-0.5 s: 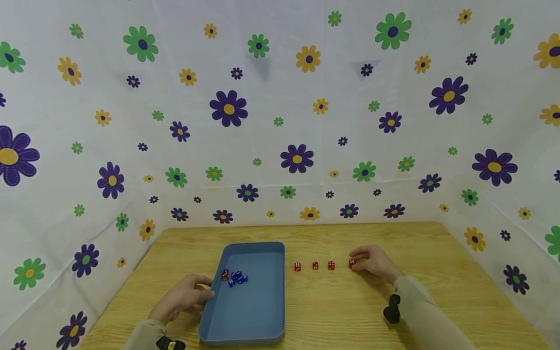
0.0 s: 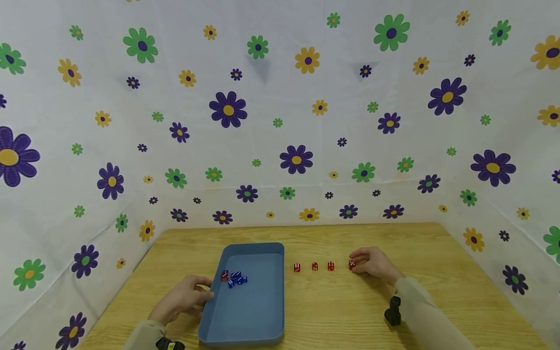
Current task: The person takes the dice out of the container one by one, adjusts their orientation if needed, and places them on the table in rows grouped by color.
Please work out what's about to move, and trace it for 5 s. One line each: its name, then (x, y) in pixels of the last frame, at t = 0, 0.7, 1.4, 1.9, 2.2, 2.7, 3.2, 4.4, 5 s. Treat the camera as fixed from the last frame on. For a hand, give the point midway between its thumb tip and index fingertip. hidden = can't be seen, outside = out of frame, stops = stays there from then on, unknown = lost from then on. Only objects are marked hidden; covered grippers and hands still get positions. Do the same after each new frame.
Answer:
right hand: (338, 258) (347, 261) (329, 268) (305, 269) (294, 268) (277, 260) (255, 254) (215, 275) (217, 270)

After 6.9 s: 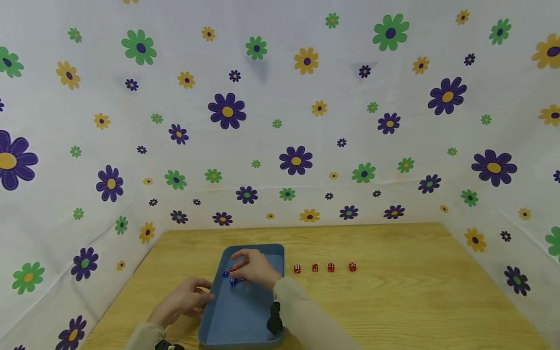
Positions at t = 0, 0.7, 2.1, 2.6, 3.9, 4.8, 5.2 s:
red die: (232, 269) (258, 262) (322, 263) (344, 264) (372, 261) stops
right hand: (225, 261) (248, 254) (310, 255) (330, 255) (356, 253) stops

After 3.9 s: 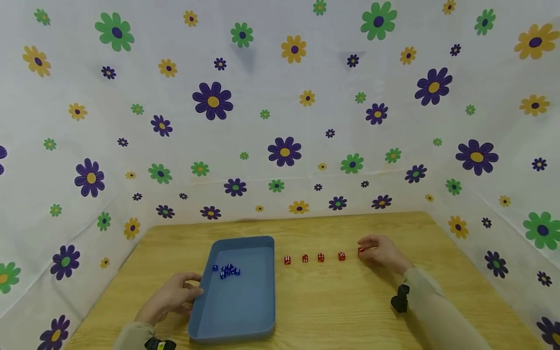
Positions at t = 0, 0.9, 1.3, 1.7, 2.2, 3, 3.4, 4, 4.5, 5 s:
right hand: (345, 244) (345, 246) (345, 247) (345, 246) (354, 253) (325, 260) (307, 264) (277, 264) (257, 257) (240, 250)

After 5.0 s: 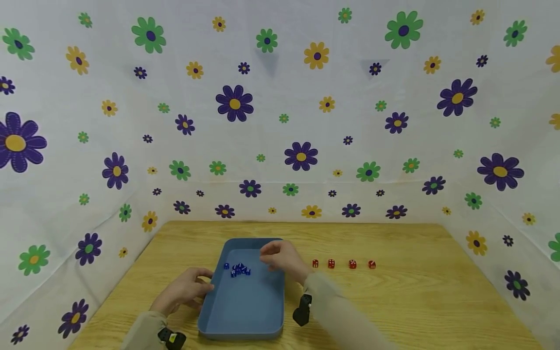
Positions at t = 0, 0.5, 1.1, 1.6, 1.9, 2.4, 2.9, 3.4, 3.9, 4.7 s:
blue die: (248, 271) (248, 271) (248, 271) (248, 270) (249, 270) (247, 265) (250, 253) (275, 247) (288, 251) (305, 269)
right hand: (253, 250) (248, 248) (241, 263) (241, 263) (241, 262) (241, 257) (243, 246) (265, 241) (277, 245) (293, 262)

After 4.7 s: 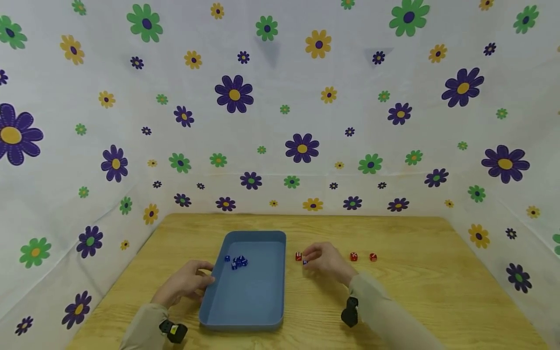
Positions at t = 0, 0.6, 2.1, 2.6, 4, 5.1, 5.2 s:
blue die: (305, 262) (301, 268) (298, 272) stops
right hand: (294, 255) (290, 262) (288, 262) (277, 252) (239, 247) (239, 254) (239, 254)

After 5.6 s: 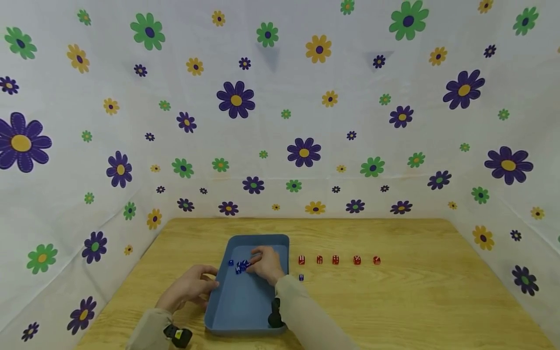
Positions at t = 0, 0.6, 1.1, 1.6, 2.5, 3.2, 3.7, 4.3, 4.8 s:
blue die: (248, 264) (252, 257) (262, 251) (286, 250) (317, 267) (318, 275) stops
right hand: (242, 256) (246, 248) (255, 241) (277, 240) (304, 259) (305, 268) (307, 268) (307, 264) (294, 256)

